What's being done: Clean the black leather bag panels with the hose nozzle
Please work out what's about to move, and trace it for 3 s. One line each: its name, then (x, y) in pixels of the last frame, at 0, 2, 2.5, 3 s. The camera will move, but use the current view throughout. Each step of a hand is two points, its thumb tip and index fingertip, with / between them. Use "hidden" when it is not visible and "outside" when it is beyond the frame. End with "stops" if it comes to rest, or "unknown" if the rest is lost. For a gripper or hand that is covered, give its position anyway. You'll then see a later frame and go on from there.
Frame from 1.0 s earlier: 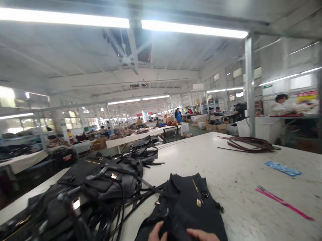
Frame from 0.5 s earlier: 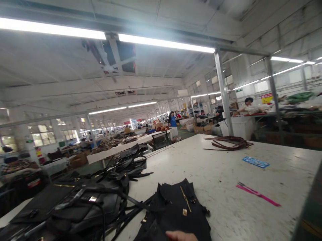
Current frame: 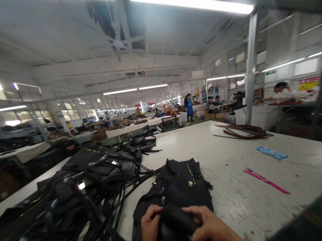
black hose nozzle: (179, 220) hidden (192, 235) (169, 201)
black leather bag panel: (153, 211) (155, 227) (157, 232) (161, 236)
left hand: (163, 216)/(163, 215) outside/(172, 230) outside/(177, 240) outside

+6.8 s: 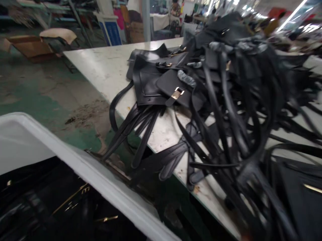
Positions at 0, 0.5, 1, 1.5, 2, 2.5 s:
black leather bag panel: (302, 197) (302, 197) (302, 197) (302, 197) (286, 198) (277, 218)

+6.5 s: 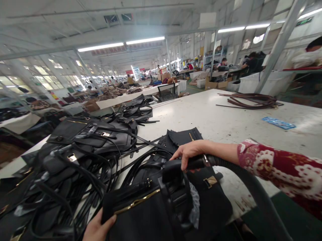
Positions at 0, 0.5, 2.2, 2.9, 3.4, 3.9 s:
black hose nozzle: (179, 166) (185, 201) hidden hidden (151, 233) (118, 209)
black leather bag panel: (148, 214) (150, 219) (157, 218) (156, 219) (145, 224) (148, 239)
left hand: (118, 210)/(118, 198) (120, 202)/(120, 189) (141, 198)/(141, 181) (163, 192)/(159, 177) (110, 209)/(112, 208) (108, 212)/(110, 207)
right hand: (184, 172)/(167, 166) (201, 217)/(179, 199) unknown

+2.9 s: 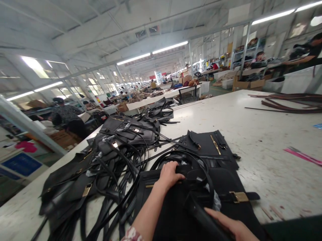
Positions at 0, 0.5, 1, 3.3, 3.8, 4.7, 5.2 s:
black hose nozzle: hidden (177, 198) (154, 177) hidden (300, 221) (196, 185) (173, 170)
black leather bag panel: (176, 204) (167, 205) (173, 216) (115, 131) stops
black leather bag panel: (216, 179) (216, 179) (216, 179) (195, 181) (184, 184) (179, 185) (181, 192)
left hand: (185, 178)/(181, 166) (144, 181)/(146, 181) (143, 183)/(144, 180) (205, 176)/(194, 162) (163, 174)/(166, 167) (176, 193)/(179, 181) (185, 211)/(186, 196)

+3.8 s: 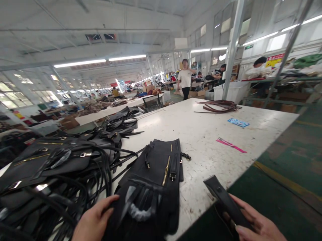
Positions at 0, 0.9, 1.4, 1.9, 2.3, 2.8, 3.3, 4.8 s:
black hose nozzle: (224, 199) (150, 206) (126, 198) (123, 203) (126, 203) (162, 167) (190, 179) (196, 177)
black leather bag panel: (143, 208) (131, 216) (129, 229) (129, 235) (131, 234) (126, 212) (134, 195) (154, 211)
left hand: (114, 208)/(120, 196) (134, 226)/(137, 207) outside/(145, 223) outside/(145, 225) outside/(147, 224) (121, 229)/(126, 215) (165, 193)/(168, 180) (174, 229)/(177, 217)
right hand: (236, 227)/(227, 196) (153, 227)/(147, 198) (123, 206)/(121, 194) (120, 214)/(117, 210) (123, 212)/(121, 208) (163, 177)/(158, 158) (202, 200)/(187, 171) (206, 195)/(194, 167)

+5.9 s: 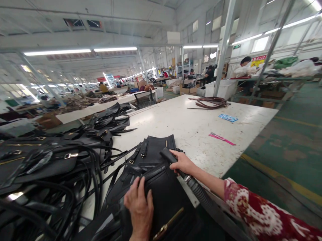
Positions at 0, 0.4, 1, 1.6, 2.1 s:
black hose nozzle: (173, 161) (209, 197) (190, 202) (187, 172) (187, 152)
black leather bag panel: (153, 204) (153, 210) (150, 204) (163, 200) (163, 199)
left hand: (149, 189)/(144, 179) (143, 188)/(134, 180) (137, 183)/(133, 181) (144, 189)/(143, 197) (144, 189)/(142, 198)
right hand: (172, 168)/(169, 151) (228, 226)/(203, 186) (207, 236)/(187, 193) (196, 187)/(182, 164) (191, 163)/(184, 146)

